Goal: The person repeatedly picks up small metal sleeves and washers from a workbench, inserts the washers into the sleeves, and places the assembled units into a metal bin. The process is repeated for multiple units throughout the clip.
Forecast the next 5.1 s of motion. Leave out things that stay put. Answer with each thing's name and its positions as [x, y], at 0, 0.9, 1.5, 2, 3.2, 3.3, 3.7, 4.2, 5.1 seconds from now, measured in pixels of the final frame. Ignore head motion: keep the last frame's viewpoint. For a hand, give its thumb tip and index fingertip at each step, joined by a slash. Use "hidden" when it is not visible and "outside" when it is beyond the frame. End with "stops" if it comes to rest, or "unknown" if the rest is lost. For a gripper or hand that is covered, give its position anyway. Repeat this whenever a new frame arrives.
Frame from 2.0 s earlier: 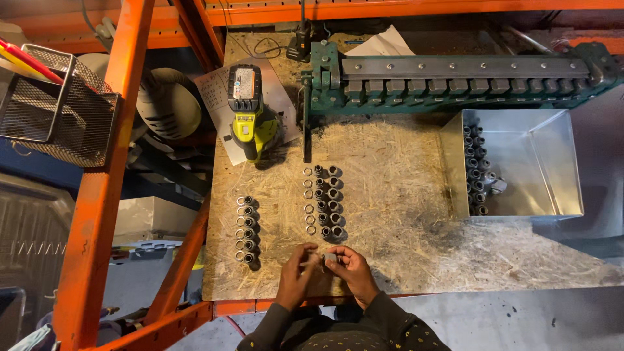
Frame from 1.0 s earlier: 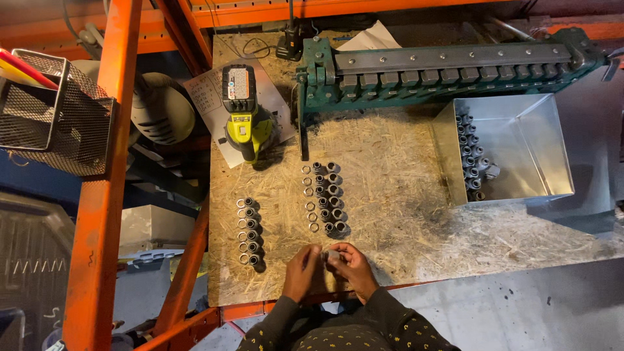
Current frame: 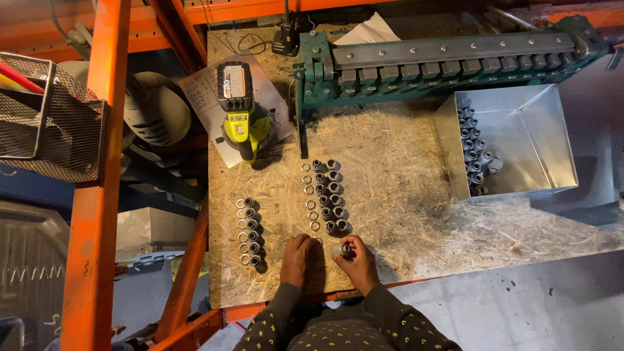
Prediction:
left hand: [311, 248]/[316, 241] [329, 257]/[328, 247] [329, 254]/[329, 248] [327, 254]/[326, 249] [331, 253]/[329, 246] [335, 259]/[332, 240] [331, 252]/[329, 243] [329, 248]/[328, 251] [328, 249]/[326, 251]

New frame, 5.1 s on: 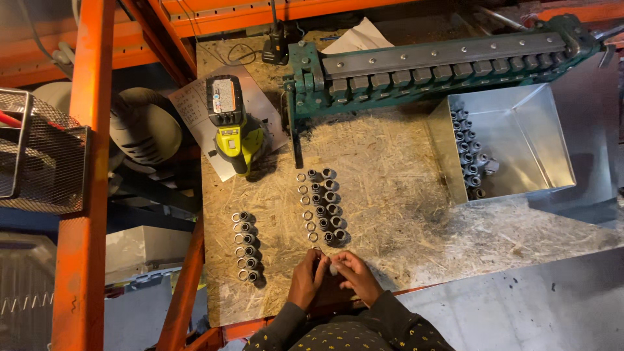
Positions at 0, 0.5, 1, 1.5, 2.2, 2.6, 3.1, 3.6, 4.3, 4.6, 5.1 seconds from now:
gray metal sleeve cap: [334, 268] [330, 269] [346, 250] [346, 251] hidden hidden hidden [342, 248] stops
threaded metal fitting body: hidden [321, 268] [319, 265] [326, 263] [331, 251] stops
gray metal sleeve cap: [491, 166] [491, 166] [491, 166] [491, 166] [491, 166] [491, 166] [491, 166] [491, 166] [491, 166] [489, 169] [488, 196]
left hand: [327, 260]/[326, 262] [318, 257]/[316, 269] [311, 260]/[311, 267] [319, 264]/[318, 261] [326, 260]/[324, 247] [326, 261]/[324, 249] [328, 260]/[323, 245] [326, 258]/[320, 244] [352, 257]/[356, 249] [368, 255]/[372, 249] [405, 259]/[410, 250]
right hand: [333, 264]/[334, 264] [332, 276]/[338, 265] [341, 257]/[349, 236] [335, 265]/[341, 249] [335, 254]/[336, 245] [330, 254]/[330, 245] [330, 255]/[328, 246] [336, 251]/[336, 243] [495, 184]/[500, 177] [490, 173]/[488, 159] [482, 199]/[481, 196]

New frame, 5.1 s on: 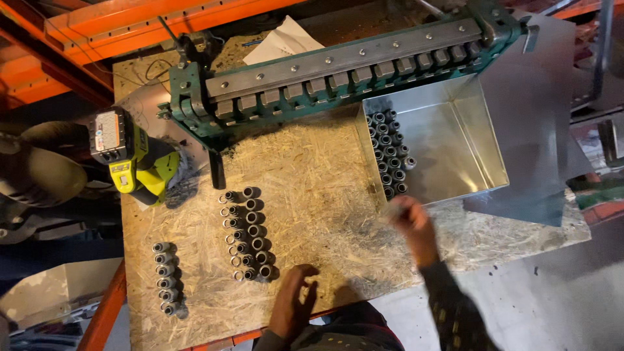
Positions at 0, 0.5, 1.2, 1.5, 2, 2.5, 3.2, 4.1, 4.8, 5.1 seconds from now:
gray metal sleeve cap: [395, 211] [330, 277] [292, 284] [285, 289] [277, 293] [269, 300] [264, 304] [265, 304] [270, 304] [275, 301]
threaded metal fitting body: hidden [322, 277] [284, 287] [278, 292] [268, 298] [261, 302] [256, 306] hidden hidden [262, 306]
thin silver ring washer: hidden hidden [285, 286] [276, 293] [267, 298] [257, 304] [256, 303] [237, 293] stops
left hand: [314, 284]/[317, 274] [322, 287]/[324, 275] [272, 290]/[266, 282] [264, 294]/[263, 285] [262, 308]/[260, 290] [258, 305]/[258, 302] [248, 298]/[253, 311] [249, 314]/[251, 300] [258, 303]/[257, 315] [250, 312]/[249, 305]
right hand: [388, 215]/[391, 209] [331, 275]/[325, 268] [291, 285]/[288, 276] [284, 289]/[282, 278] [276, 294]/[274, 285] [268, 301]/[268, 291] [263, 310]/[264, 297] [272, 299]/[273, 288] [269, 298]/[272, 302] [276, 291]/[274, 293]

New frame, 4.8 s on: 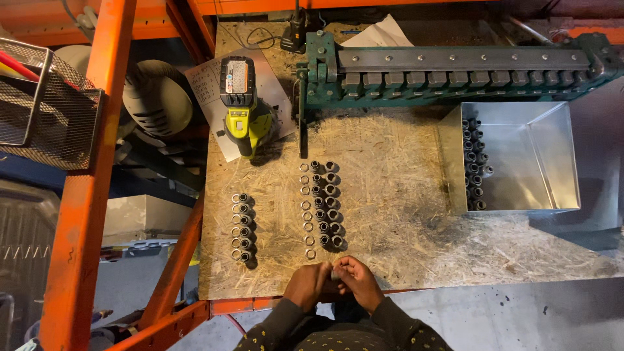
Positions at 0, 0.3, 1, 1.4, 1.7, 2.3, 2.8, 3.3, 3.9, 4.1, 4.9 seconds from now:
gray metal sleeve cap: [337, 272] [341, 269] [336, 268] [336, 264] [329, 267] [322, 275] [340, 277] [340, 254] stops
threaded metal fitting body: hidden [334, 270] [329, 267] [327, 262] [321, 264] [313, 275] [304, 269] [301, 265] [330, 259] [329, 256] [325, 253]
left hand: [332, 267]/[324, 279] [331, 271]/[332, 265] [327, 265]/[323, 254] [327, 267]/[326, 263] [324, 267]/[323, 258] [311, 262]/[316, 275] [298, 262]/[306, 267] [295, 267]/[297, 263] [309, 268]/[312, 255] [306, 266]/[308, 257] [320, 249]/[322, 248]
right hand: [336, 266]/[335, 271] [344, 261]/[338, 264] [340, 261]/[335, 261] [342, 261]/[335, 260] [335, 267]/[329, 263] [322, 282]/[327, 265] [328, 277]/[338, 263] [333, 261]/[347, 238] [326, 265]/[333, 255] [326, 262]/[332, 253] [354, 258]/[363, 246]

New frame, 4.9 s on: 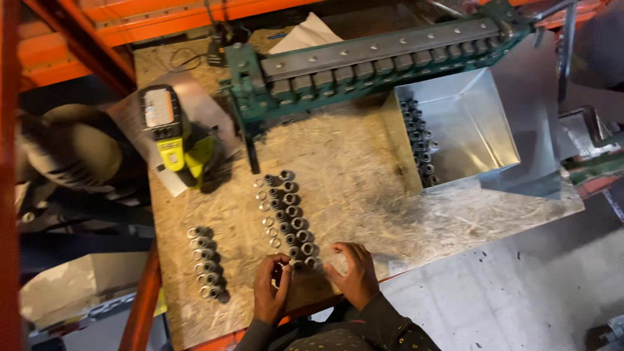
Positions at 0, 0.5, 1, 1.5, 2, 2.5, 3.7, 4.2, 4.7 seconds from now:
gray metal sleeve cap: [433, 146] [433, 146] [426, 147] [378, 237] [339, 275] [317, 285] [309, 298] stops
threaded metal fitting body: hidden hidden hidden hidden [331, 278] [309, 287] [301, 301] [308, 301] [308, 301]
thin silver ring washer: hidden hidden hidden hidden [331, 279] [308, 289] [298, 304] [307, 304] [307, 307]
left hand: [287, 265]/[290, 263] [335, 242]/[338, 237] [351, 250]/[355, 245] [364, 265]/[358, 246] [335, 288]/[330, 276] [305, 293]/[306, 293] [297, 303]/[294, 289] [313, 309]/[316, 298] [306, 317]/[311, 303]
right hand: [326, 264]/[331, 249] [424, 181]/[427, 174] [420, 151]/[423, 140] [378, 237]/[371, 225] [339, 277]/[334, 269] [318, 288]/[313, 278] [312, 296]/[306, 287] stops

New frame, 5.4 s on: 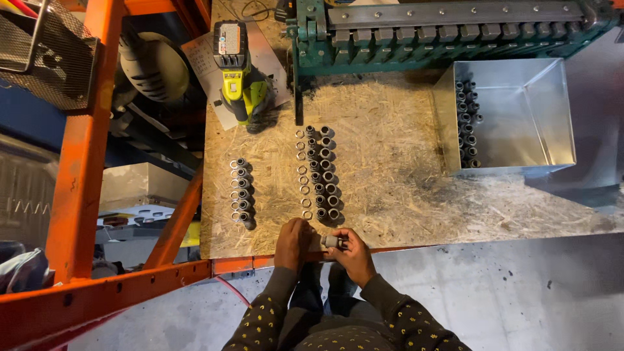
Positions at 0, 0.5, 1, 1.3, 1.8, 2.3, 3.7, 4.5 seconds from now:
left hand: [315, 231]/[308, 226] [315, 236]/[312, 227] [332, 248]/[326, 244] [320, 232]/[317, 251] [326, 241]/[317, 243] [326, 246]/[324, 232] [321, 235]/[319, 238] [319, 233]/[318, 244]
right hand: [328, 249]/[334, 233] [329, 242]/[334, 230] [336, 235]/[330, 242] [332, 236]/[329, 232] [335, 230]/[328, 232] [334, 236]/[328, 237] [328, 241]/[328, 233] [328, 247]/[333, 236]

